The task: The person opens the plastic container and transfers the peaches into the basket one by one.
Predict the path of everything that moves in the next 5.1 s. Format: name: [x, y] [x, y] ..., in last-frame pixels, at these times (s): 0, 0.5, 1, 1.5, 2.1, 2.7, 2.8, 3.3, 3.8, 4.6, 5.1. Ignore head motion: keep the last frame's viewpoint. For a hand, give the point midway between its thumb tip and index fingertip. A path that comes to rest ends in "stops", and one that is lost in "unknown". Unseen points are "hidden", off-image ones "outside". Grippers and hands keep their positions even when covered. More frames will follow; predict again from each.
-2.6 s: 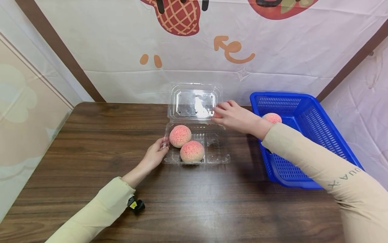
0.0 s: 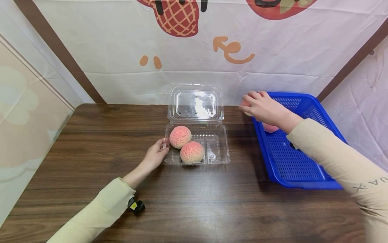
pink and cream peach: [250, 107] [257, 105] [262, 105] [268, 105] [274, 105] [280, 105] [281, 106] [287, 107] [290, 108] [294, 113] [294, 117]
right hand: [239, 111] [243, 108] [251, 110] [256, 111] [261, 112] [265, 111] [266, 112] [272, 112] [275, 113] [279, 115] [278, 120]

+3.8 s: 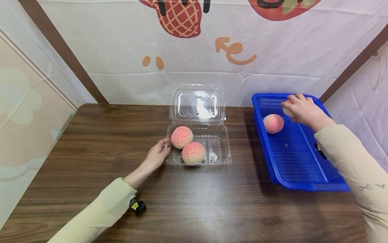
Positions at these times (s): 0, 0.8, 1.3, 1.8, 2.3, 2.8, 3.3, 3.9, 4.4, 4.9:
pink and cream peach: [292, 109] [296, 114] [296, 118] [296, 122] [295, 125] stops
right hand: [277, 114] [281, 116] [280, 121] [280, 124] [279, 127] [280, 125] [280, 121] [280, 117] [279, 113] [278, 110]

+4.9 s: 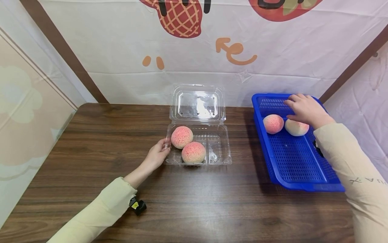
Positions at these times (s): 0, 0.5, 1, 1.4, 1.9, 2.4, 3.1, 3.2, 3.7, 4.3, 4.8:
right hand: [278, 110] [277, 108] [273, 107] [268, 107] [263, 106] [257, 107] [250, 109] [249, 109] [245, 110] [238, 111] [232, 113]

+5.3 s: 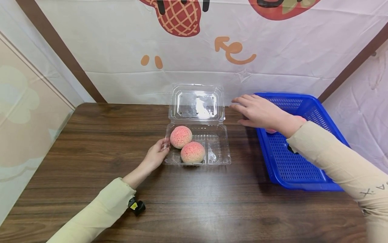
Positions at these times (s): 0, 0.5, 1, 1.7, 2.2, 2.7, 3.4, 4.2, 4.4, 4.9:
right hand: [226, 114] [221, 115] [214, 117] [206, 123] [201, 128] [196, 133] [191, 139] [187, 146] [187, 148] [185, 151]

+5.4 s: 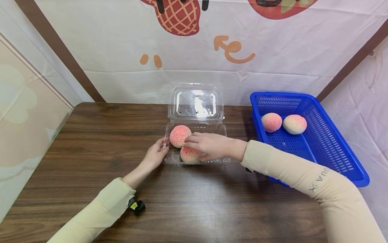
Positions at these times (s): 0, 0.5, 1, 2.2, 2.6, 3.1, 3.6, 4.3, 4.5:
pink and cream peach: [192, 152] [192, 152] [193, 152] [199, 151] [200, 150] [204, 146] [207, 141] [211, 137] [214, 134]
right hand: [184, 153] [183, 155] [183, 157] [186, 157] [188, 157] [192, 152] [195, 148] [200, 142] [202, 140]

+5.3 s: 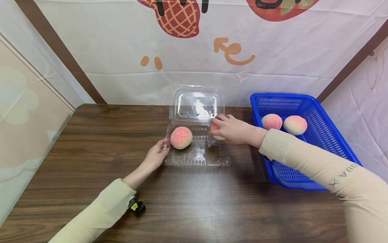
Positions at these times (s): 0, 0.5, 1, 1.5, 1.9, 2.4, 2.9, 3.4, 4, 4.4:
pink and cream peach: [221, 130] [224, 127] [229, 124] [233, 121] [237, 119] [241, 117] [247, 115] [253, 114] [259, 114] [265, 114]
right hand: [208, 137] [212, 133] [217, 131] [219, 128] [223, 125] [226, 123] [233, 121] [238, 121] [244, 118] [250, 120]

